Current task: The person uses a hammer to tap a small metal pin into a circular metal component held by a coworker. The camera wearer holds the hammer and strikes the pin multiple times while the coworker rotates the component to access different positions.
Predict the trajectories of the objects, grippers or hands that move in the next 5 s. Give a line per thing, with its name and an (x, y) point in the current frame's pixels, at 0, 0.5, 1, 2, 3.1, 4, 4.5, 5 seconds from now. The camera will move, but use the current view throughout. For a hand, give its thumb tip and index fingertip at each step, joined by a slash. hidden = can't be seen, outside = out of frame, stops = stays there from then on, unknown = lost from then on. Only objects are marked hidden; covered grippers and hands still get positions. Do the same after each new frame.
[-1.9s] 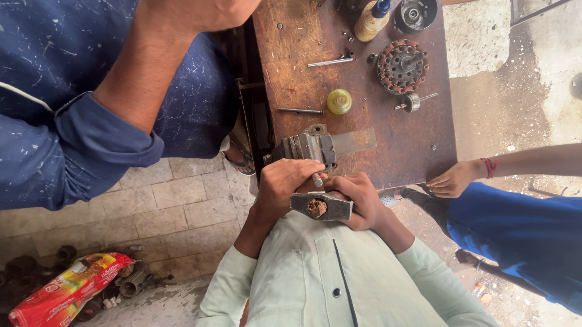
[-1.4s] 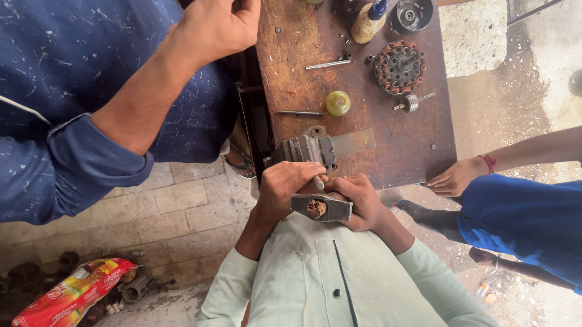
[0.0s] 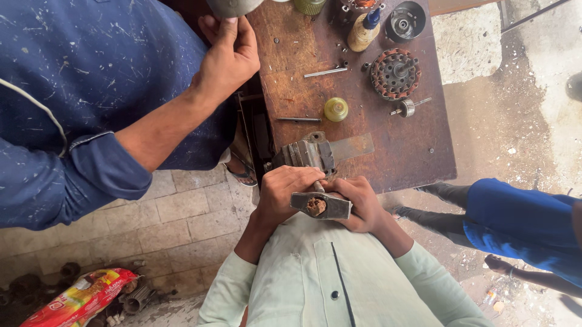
steel hammer with wooden handle: (321, 205) (320, 207) (320, 208) (323, 206) (373, 178) (364, 172) (320, 145) (311, 147)
cylindrical steel punch: (318, 186) (317, 186) (319, 186) (318, 185) (271, 160) (276, 143) (281, 147) (279, 147)
left hand: (321, 186)/(320, 174) (322, 187)/(319, 173) (319, 185)/(319, 173) (317, 183)/(319, 170) (296, 155)/(281, 143) (290, 142)/(281, 133) (292, 145)/(283, 135) (292, 146)/(291, 138)
right hand: (325, 214)/(326, 194) (324, 215)/(333, 200) (325, 216)/(328, 198) (329, 210)/(325, 189) (363, 195)/(356, 169) (352, 185)/(351, 166) (331, 162)/(339, 142) (324, 168)/(346, 152)

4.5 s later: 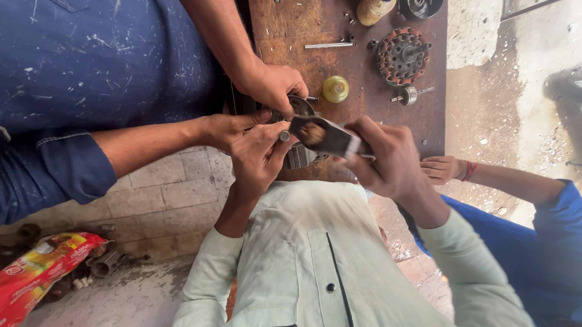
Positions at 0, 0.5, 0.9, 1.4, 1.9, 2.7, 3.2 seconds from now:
steel hammer with wooden handle: (327, 138) (322, 142) (318, 142) (335, 146) (322, 145) (321, 150) (339, 134)
left hand: (295, 135)/(287, 123) (296, 136)/(296, 127) (295, 141)/(293, 135) (289, 134)/(282, 119) (288, 136)/(285, 124) stops
right hand: (338, 158)/(348, 137) (335, 167)/(358, 150) (328, 165)/(358, 154) (355, 169)/(358, 144) (335, 172)/(354, 152) (338, 168)/(359, 150) (370, 158)/(389, 137)

